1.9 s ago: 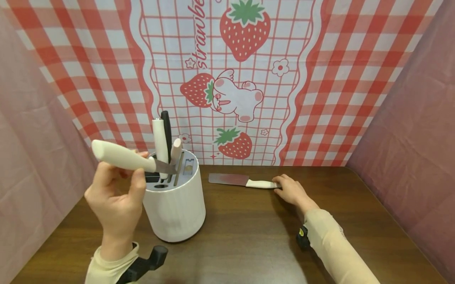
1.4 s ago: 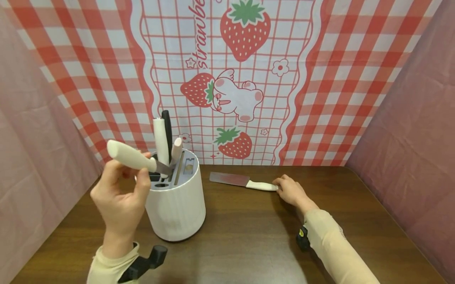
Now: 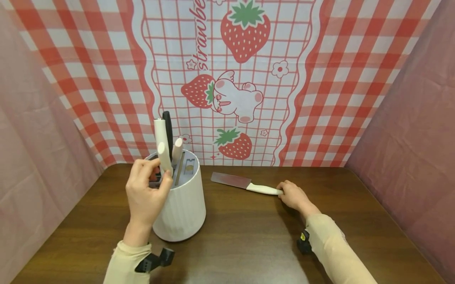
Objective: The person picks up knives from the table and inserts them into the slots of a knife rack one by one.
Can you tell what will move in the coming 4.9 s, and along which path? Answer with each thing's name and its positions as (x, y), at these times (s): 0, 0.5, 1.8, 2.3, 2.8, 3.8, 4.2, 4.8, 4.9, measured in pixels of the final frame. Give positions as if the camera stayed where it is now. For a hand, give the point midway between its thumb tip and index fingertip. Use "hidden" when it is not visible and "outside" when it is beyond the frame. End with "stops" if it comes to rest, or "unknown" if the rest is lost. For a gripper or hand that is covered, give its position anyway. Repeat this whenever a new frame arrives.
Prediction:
white-handled rectangular-blade knife: (248, 185) (249, 184) (250, 176) (249, 173) (249, 172) (250, 173) (250, 176) (255, 180) (256, 181)
left hand: (172, 165) (172, 165) (173, 164) (172, 162) (170, 162) (176, 168) (185, 171) (208, 179) (212, 180)
right hand: (282, 191) (283, 189) (283, 174) (279, 166) (278, 161) (273, 156) (271, 154) stops

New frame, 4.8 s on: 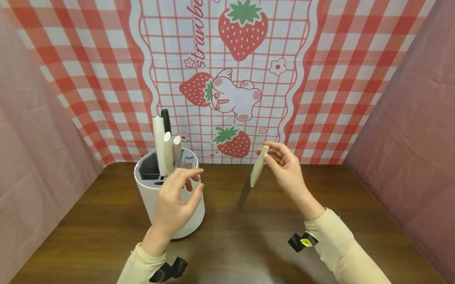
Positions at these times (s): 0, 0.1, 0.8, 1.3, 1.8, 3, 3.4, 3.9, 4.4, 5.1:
white-handled rectangular-blade knife: (254, 177) (254, 179) (253, 188) (248, 194) (247, 196) (234, 191) (225, 188) (211, 181) (192, 175) (169, 175)
left hand: (207, 177) (211, 178) (238, 180) (246, 182) (251, 186) (238, 188) (228, 184) (212, 180) (193, 176) (168, 180)
right hand: (267, 150) (267, 149) (261, 153) (255, 158) (253, 162) (258, 175) (262, 177) (268, 180) (269, 182) (271, 184)

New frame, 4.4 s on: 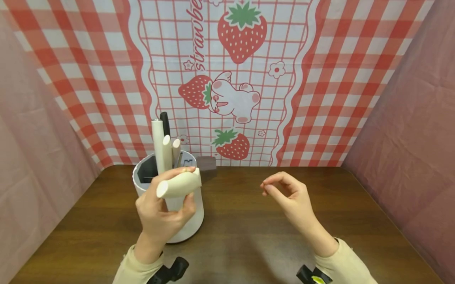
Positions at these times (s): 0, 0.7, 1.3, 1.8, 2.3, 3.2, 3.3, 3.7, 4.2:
white-handled rectangular-blade knife: (192, 178) (169, 179) (169, 183) (171, 185) (170, 181) (166, 174) (166, 173) (170, 167) hidden
left hand: (192, 179) (167, 184) (169, 190) (172, 190) (172, 182) (169, 173) (170, 172) (174, 170) unknown
right hand: (269, 185) (271, 187) (270, 188) (273, 187) (269, 185) (208, 203) stops

